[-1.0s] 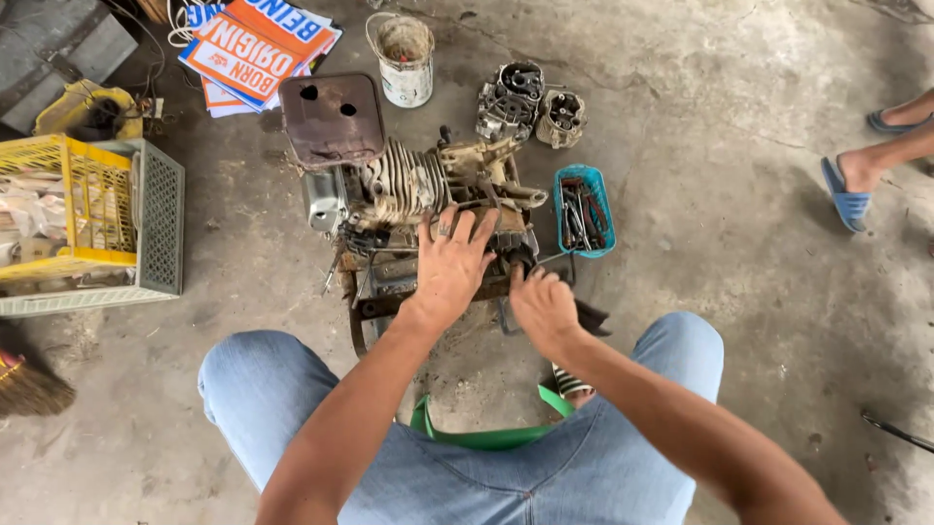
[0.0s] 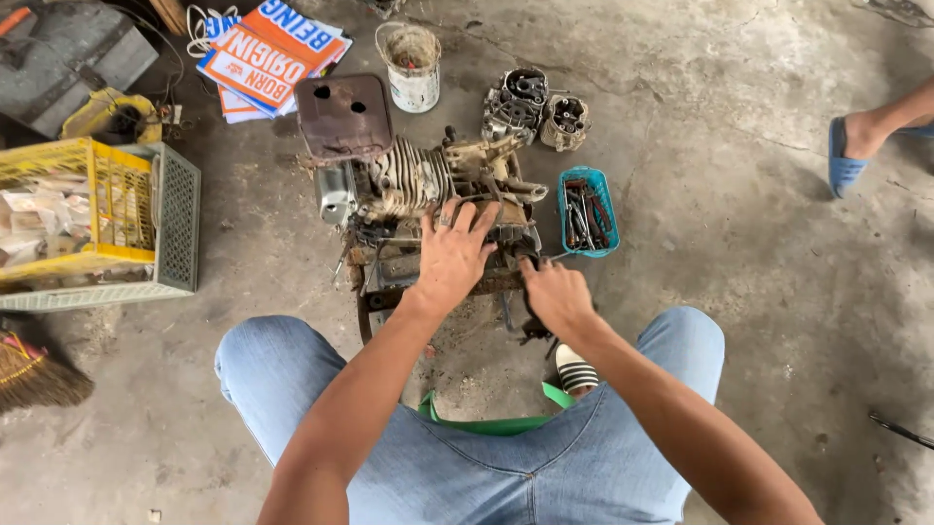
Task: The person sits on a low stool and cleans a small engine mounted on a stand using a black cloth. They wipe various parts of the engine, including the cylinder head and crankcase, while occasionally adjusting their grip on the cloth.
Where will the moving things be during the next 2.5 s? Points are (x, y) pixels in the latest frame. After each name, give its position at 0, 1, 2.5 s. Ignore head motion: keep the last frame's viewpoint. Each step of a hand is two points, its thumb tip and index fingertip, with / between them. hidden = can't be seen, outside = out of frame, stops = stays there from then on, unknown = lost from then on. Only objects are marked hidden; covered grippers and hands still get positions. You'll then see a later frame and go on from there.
black cloth: (536, 311) (549, 286) (531, 299)
right hand: (536, 278)/(522, 259) (577, 248)/(559, 236) (537, 285)/(525, 264)

